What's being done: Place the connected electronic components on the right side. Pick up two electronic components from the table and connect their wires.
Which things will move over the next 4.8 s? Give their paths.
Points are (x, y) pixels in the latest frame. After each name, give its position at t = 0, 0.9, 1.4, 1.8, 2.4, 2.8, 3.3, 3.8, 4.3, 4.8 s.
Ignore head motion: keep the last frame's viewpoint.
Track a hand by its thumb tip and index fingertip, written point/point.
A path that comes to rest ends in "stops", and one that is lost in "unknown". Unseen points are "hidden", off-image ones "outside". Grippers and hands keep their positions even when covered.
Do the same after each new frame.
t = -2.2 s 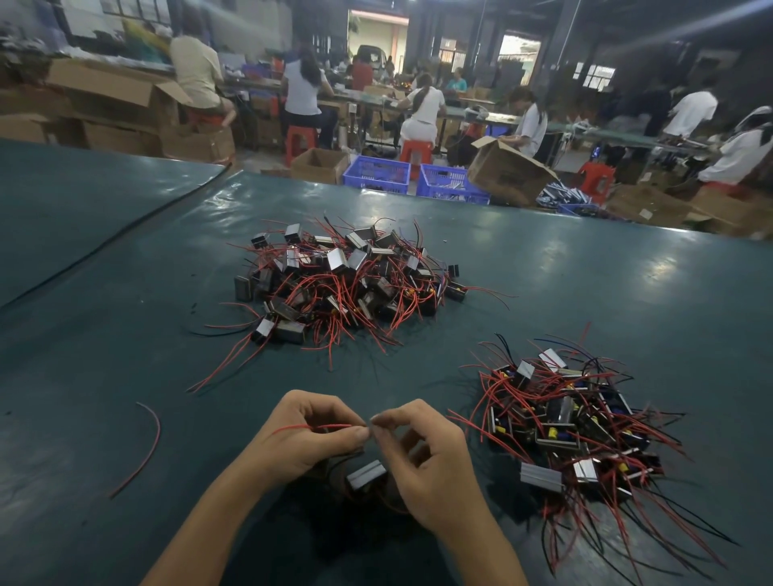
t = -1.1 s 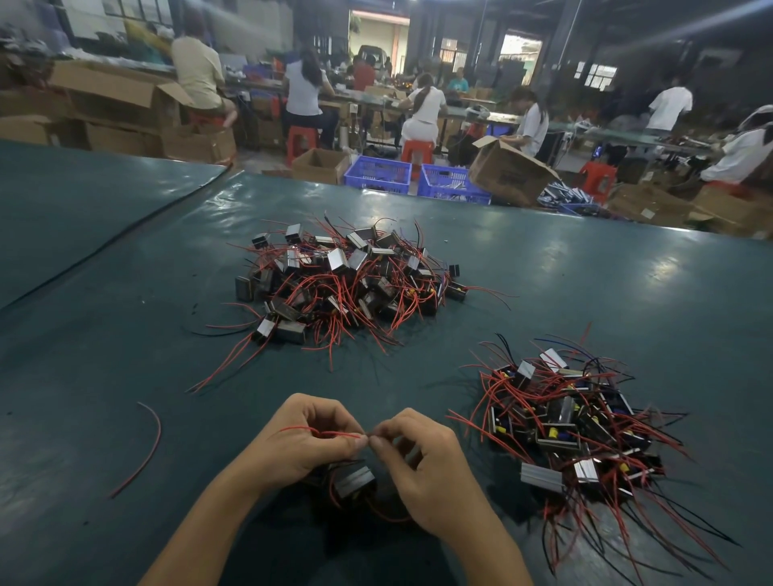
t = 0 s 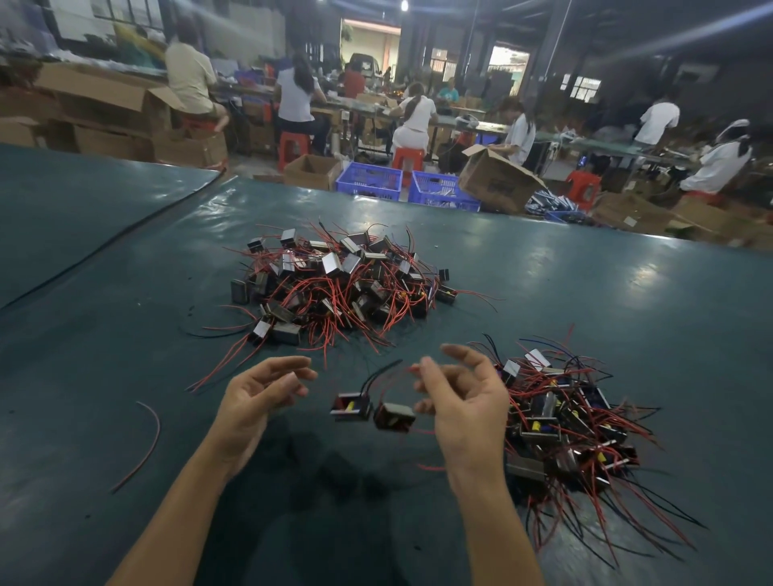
connected pair of wired components: (372, 412) (522, 380) stops
black component with short wires: (285, 332) (285, 332) (285, 332) (281, 331) (280, 345) (283, 360) (229, 365) (204, 360) (294, 408) (303, 431)
silver-black component with long red wires: (260, 331) (260, 331) (260, 331) (260, 331) (260, 331) (260, 331) (257, 329) (307, 385) (367, 410) (363, 425)
left hand: (302, 380)/(308, 363) (302, 375)/(311, 368) (276, 360)/(282, 365) (259, 350)/(261, 384) (270, 344)/(282, 377) (275, 352)/(288, 354) (212, 344)/(234, 357) (191, 339)/(212, 342) (300, 367)/(314, 375) (313, 368)/(318, 367)
right hand: (423, 363)/(440, 350) (575, 330)/(576, 330) (480, 284)/(505, 270) (284, 358)/(292, 328) (280, 358)/(293, 355) (284, 369)/(289, 338) (262, 360)/(242, 322) (304, 392)/(311, 391) (374, 393)/(382, 383) (359, 404)/(368, 377)

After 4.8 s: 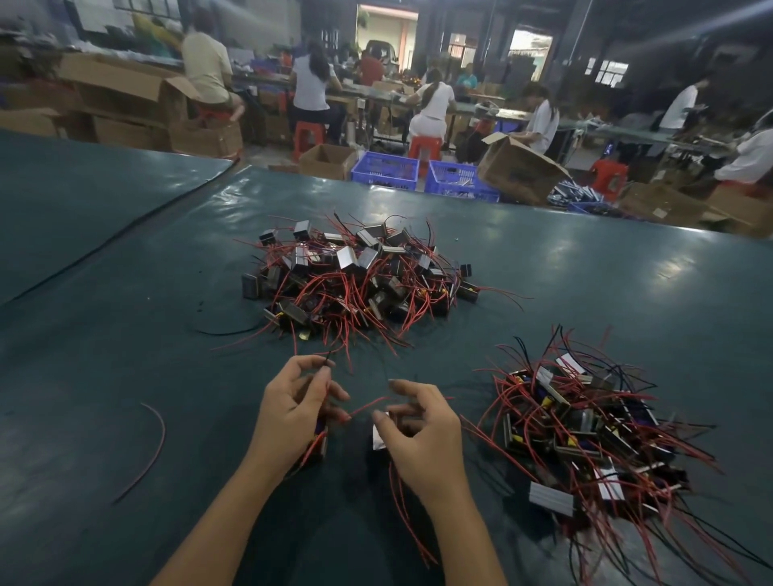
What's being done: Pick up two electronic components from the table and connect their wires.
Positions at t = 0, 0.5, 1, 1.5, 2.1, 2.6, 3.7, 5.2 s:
black component with short wires: (315, 443) (310, 464) (314, 460) (312, 452) (314, 463) (305, 475) (305, 477) (312, 482)
silver-black component with long red wires: (380, 436) (360, 455) (363, 461) (366, 471) (348, 494) (332, 507) stops
left hand: (327, 372)/(332, 371) (343, 386)/(346, 384) (348, 386)/(351, 388) (339, 380)/(349, 375) (351, 396)/(361, 392) (363, 413)/(369, 415) (363, 417)/(369, 407) (370, 420)/(379, 416)
right hand: (377, 413)/(386, 384) (369, 421)/(378, 379) (366, 413)/(366, 399) (357, 415)/(367, 387) (426, 380)/(425, 363) (368, 403)/(363, 411) (372, 407)/(367, 419) (375, 407)/(370, 416)

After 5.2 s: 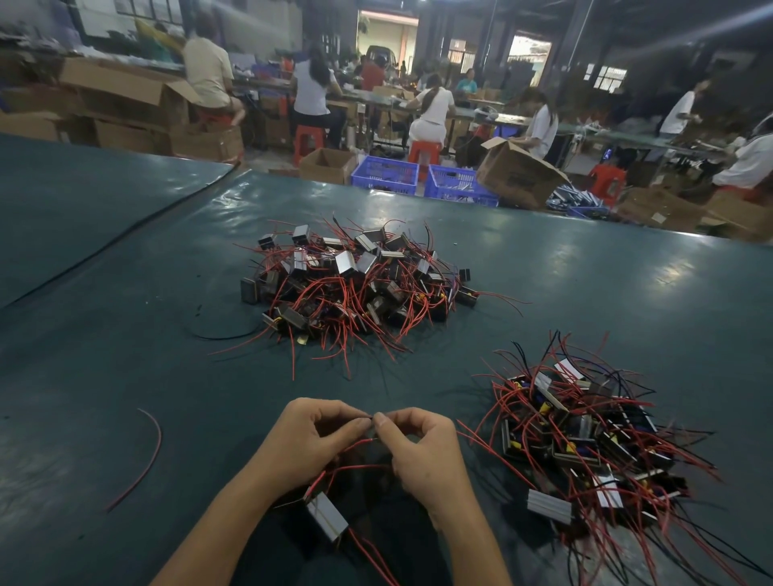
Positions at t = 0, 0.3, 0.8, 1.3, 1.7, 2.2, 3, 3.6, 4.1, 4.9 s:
black component with short wires: (309, 489) (311, 490) (313, 490) (310, 490) (307, 491) hidden hidden hidden (306, 473) (300, 472)
silver-black component with long red wires: (326, 517) (325, 519) (327, 518) (322, 526) (319, 526) (319, 523) (323, 519) (320, 520) (323, 500) (330, 491)
left hand: (368, 425)/(377, 422) (370, 429)/(381, 424) (366, 421)/(376, 420) (369, 428)/(376, 427) (369, 428)/(372, 428) (371, 442)/(374, 440) (368, 428)/(371, 428) (368, 437)/(369, 431) (348, 394)/(356, 391) (332, 383)/(339, 384)
right hand: (373, 413)/(368, 422) (376, 417)/(373, 435) (373, 416)/(372, 428) (374, 414)/(372, 421) (374, 413)/(371, 429) (381, 434)/(389, 456) (374, 421)/(372, 442) (376, 428)/(374, 446) (386, 400)/(381, 421) (365, 404)/(366, 395)

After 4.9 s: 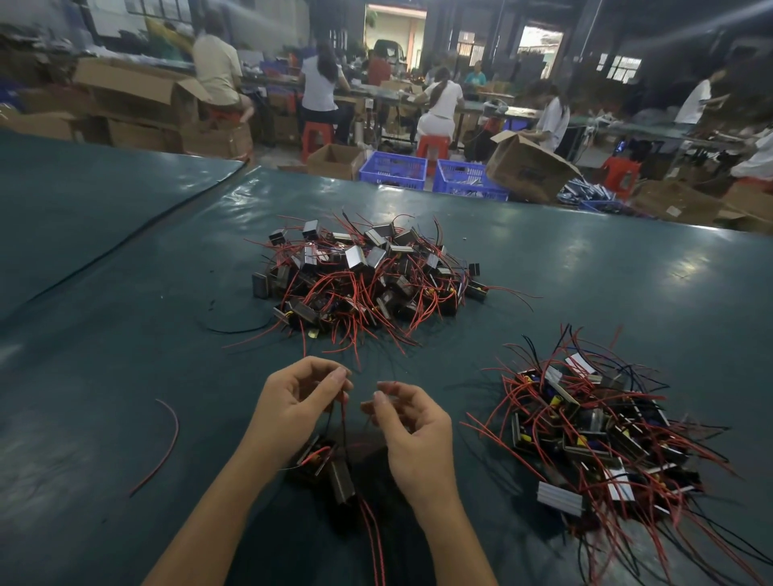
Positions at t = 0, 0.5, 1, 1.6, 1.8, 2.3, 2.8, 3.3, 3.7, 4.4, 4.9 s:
black component with short wires: (312, 462) (314, 462) (313, 460) (330, 453) (332, 453) (336, 456) hidden hidden hidden hidden hidden
silver-black component with long red wires: (341, 481) (371, 467) (369, 464) (368, 464) (367, 465) (371, 489) (382, 507) (383, 503) (386, 498) (386, 501) (388, 507)
left hand: (342, 375)/(349, 377) (349, 385)/(353, 375) (345, 375)/(340, 368) (357, 403)/(368, 394) (357, 399)/(366, 389) (359, 392)/(370, 392) (372, 414)/(371, 405) (370, 404)/(372, 401) (369, 402)/(369, 404) (370, 406)/(374, 403) (377, 411)/(376, 411)
right hand: (375, 396)/(375, 387) (406, 384)/(403, 386) (400, 385)/(398, 386) (372, 398)/(365, 378) (371, 402)/(359, 378) (369, 397)/(365, 379) (369, 384)/(367, 395) (373, 389)/(371, 392) (372, 394)/(382, 418) (374, 409)/(368, 403) (375, 400)/(381, 420)

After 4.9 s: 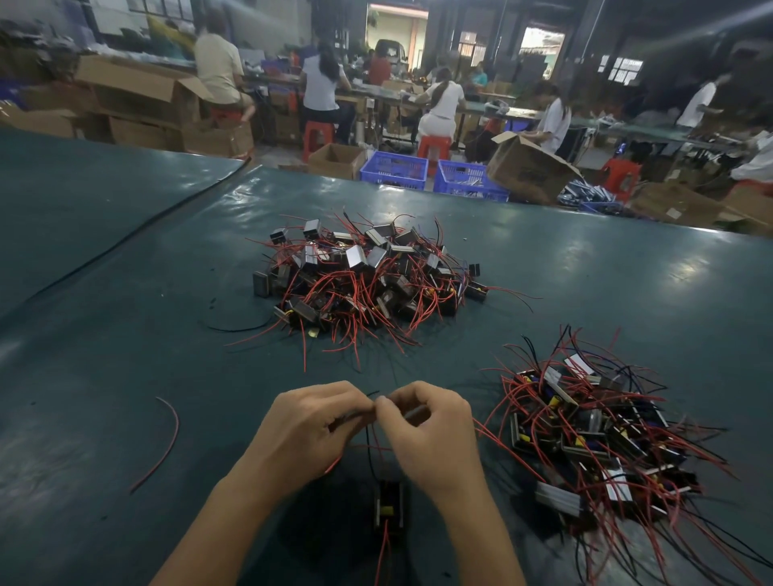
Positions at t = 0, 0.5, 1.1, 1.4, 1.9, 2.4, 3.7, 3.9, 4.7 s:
silver-black component with long red wires: (388, 505) (386, 500) (385, 500) (384, 493) (371, 483) (382, 477) (380, 497) stops
left hand: (377, 410)/(376, 410) (372, 404)/(374, 404) (373, 405)/(373, 406) (368, 394)/(364, 400) (331, 359)/(342, 366) (351, 384)/(365, 389) (360, 392)/(363, 387) (359, 391)/(361, 385) (365, 394)/(364, 384)
right hand: (375, 399)/(381, 419) (376, 400)/(374, 406) (377, 397)/(385, 432) (374, 403)/(370, 401) (351, 415)/(344, 418) (370, 408)/(365, 405) (368, 397)/(365, 390) (363, 401)/(364, 388) (367, 398)/(368, 399)

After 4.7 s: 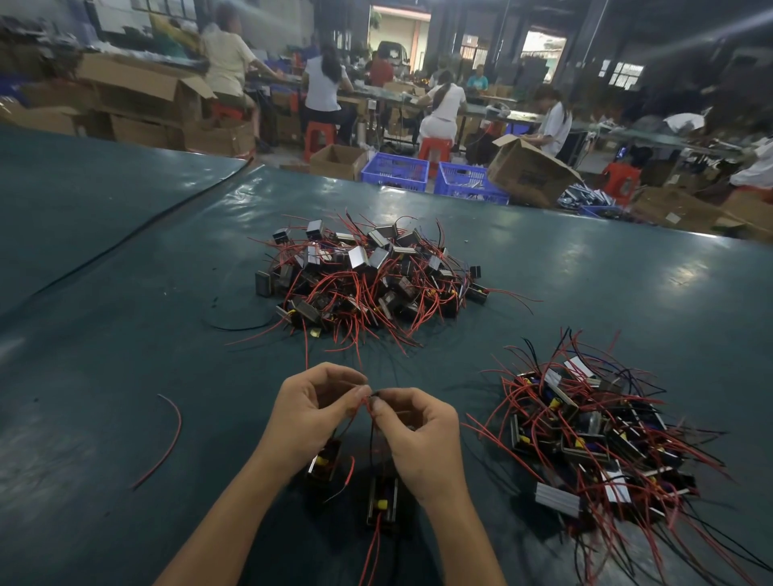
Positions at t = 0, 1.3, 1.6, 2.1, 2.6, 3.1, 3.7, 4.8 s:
black component with short wires: (322, 463) (326, 490) (325, 485) (326, 483) (310, 486) (320, 488) (324, 488) (306, 496)
silver-black component with long red wires: (383, 499) (358, 517) (360, 521) (355, 519) (343, 534) (340, 518) (335, 527) (318, 542)
left hand: (368, 393)/(367, 383) (376, 411)/(368, 434) (378, 421)/(378, 422) (374, 416)/(379, 417) (377, 429)/(371, 434) (377, 423)/(384, 421) (372, 415)/(364, 435) (379, 441)/(376, 447)
right hand: (370, 398)/(371, 398) (373, 408)/(371, 418) (379, 403)/(387, 419) (380, 409)/(380, 416) (370, 417)/(370, 430) (385, 409)/(379, 426) (368, 409)/(358, 414) (376, 441)/(383, 444)

